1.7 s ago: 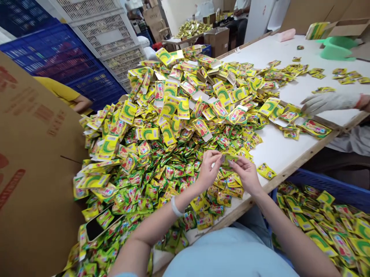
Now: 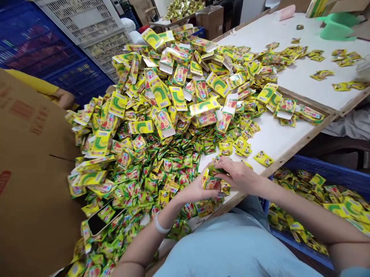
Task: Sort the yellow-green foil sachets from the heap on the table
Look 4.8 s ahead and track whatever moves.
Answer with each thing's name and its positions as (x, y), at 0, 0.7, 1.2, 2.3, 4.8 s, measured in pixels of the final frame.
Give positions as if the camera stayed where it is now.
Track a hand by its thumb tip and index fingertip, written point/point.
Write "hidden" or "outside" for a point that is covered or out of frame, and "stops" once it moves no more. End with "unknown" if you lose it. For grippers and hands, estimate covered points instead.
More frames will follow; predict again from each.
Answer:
small yellow carton: (211, 182) (252, 150) (286, 124) stops
left hand: (224, 196)/(224, 179) (212, 175)/(214, 170) (207, 183)/(203, 171) (204, 174)/(206, 169) (203, 184)/(201, 177)
right hand: (218, 172)/(216, 172) (256, 142)/(260, 134) (245, 153)/(243, 147) (205, 169)/(207, 168) (277, 124)/(283, 119)

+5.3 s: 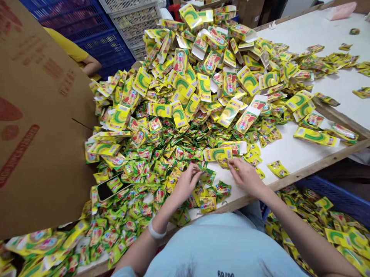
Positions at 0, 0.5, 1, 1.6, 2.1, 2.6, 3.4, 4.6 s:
bunch of yellow-green sachets: hidden (214, 184) (251, 170) (218, 162) (226, 170) (240, 156) (216, 185) hidden
small yellow carton: (219, 154) (219, 154) (226, 152) (213, 145) (188, 143) (207, 173) (211, 192) (327, 111)
left hand: (202, 172)/(202, 172) (220, 201)/(221, 181) (223, 160)/(224, 146) (211, 161)/(217, 147) (195, 151)/(177, 137) (221, 181)/(216, 179) (225, 206)/(221, 197) (226, 178)/(224, 170)
right hand: (230, 167)/(225, 165) (214, 187)/(210, 178) (247, 171)/(245, 171) (222, 171)/(217, 168) (228, 181)/(220, 177) (236, 164)/(236, 160) (225, 189)/(223, 196) (246, 188)/(249, 187)

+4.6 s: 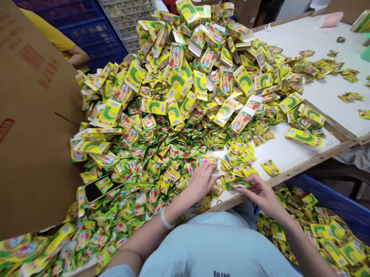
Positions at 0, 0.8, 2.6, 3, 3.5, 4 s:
small yellow carton: (207, 161) (207, 161) (214, 179) (220, 191) (312, 118) hidden
bunch of yellow-green sachets: (238, 184) (227, 176) (222, 173) hidden hidden hidden
left hand: (220, 178)/(218, 170) (225, 174)/(225, 177) (217, 191)/(218, 158) (225, 204)/(221, 166) (193, 171)/(195, 160) (212, 162)/(214, 153)
right hand: (239, 188)/(242, 187) (229, 181)/(234, 176) (224, 177)/(217, 175) (226, 194)/(223, 201) (241, 165)/(244, 157) (235, 163)/(233, 161)

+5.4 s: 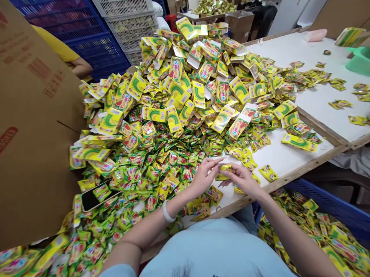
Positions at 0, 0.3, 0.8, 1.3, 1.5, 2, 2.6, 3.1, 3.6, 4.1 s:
bunch of yellow-green sachets: (224, 168) (230, 172) (241, 154) (256, 152) (226, 151) (218, 175) hidden hidden hidden hidden
small yellow carton: (223, 119) (225, 116) (227, 113) (214, 140) (212, 166) (208, 180) hidden hidden hidden hidden
small yellow carton: (239, 127) (239, 127) (239, 127) (239, 127) (239, 127) (239, 127) (239, 127) (231, 155) (230, 181) (230, 181)
left hand: (219, 165)/(223, 158) (224, 128)/(219, 118) (229, 121)/(220, 109) (227, 146)/(221, 142) (226, 181)/(221, 180) (224, 197)/(223, 176) (189, 154)/(193, 148) (206, 152)/(210, 149) (211, 160)/(214, 154) (216, 180)/(216, 156)
right hand: (225, 172)/(222, 167) (230, 171)/(236, 175) (239, 164)/(245, 166) (254, 154)/(254, 154) (229, 152)/(229, 151) (222, 177)/(218, 176) (306, 127)/(311, 116) (232, 170)/(226, 167) (221, 166)/(220, 168) (210, 174)/(209, 167)

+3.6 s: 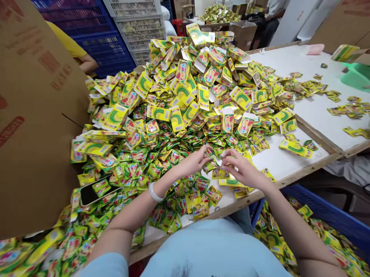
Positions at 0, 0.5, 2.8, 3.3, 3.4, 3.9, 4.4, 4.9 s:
small yellow carton: hidden hidden (272, 132) (296, 142) (296, 142) (296, 142) hidden hidden
bunch of yellow-green sachets: hidden hidden hidden (202, 176) (203, 173) (210, 178) (214, 179) (224, 174)
small yellow carton: hidden hidden (155, 122) (155, 122) (155, 122) (155, 122) (155, 122) (204, 160)
left hand: (213, 159)/(215, 153) (217, 179)/(218, 155) (209, 170)/(210, 160) (204, 179)/(203, 175) (205, 173)/(203, 170) (215, 188)/(214, 174) (188, 137)/(184, 129) (195, 170)/(207, 167)
right hand: (223, 166)/(221, 168) (212, 172)/(211, 166) (274, 142)/(277, 138) (215, 198)/(216, 194) (215, 196)/(216, 194) (212, 177)/(209, 169) (215, 182)/(214, 186) (225, 171)/(222, 173)

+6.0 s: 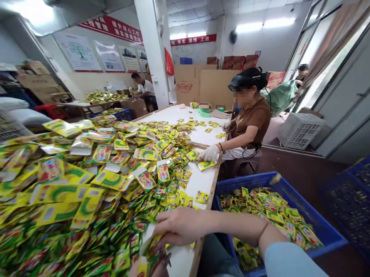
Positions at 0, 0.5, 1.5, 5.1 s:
right hand: (157, 252)/(155, 248) outside (173, 235)/(174, 221) (62, 258)/(72, 239)

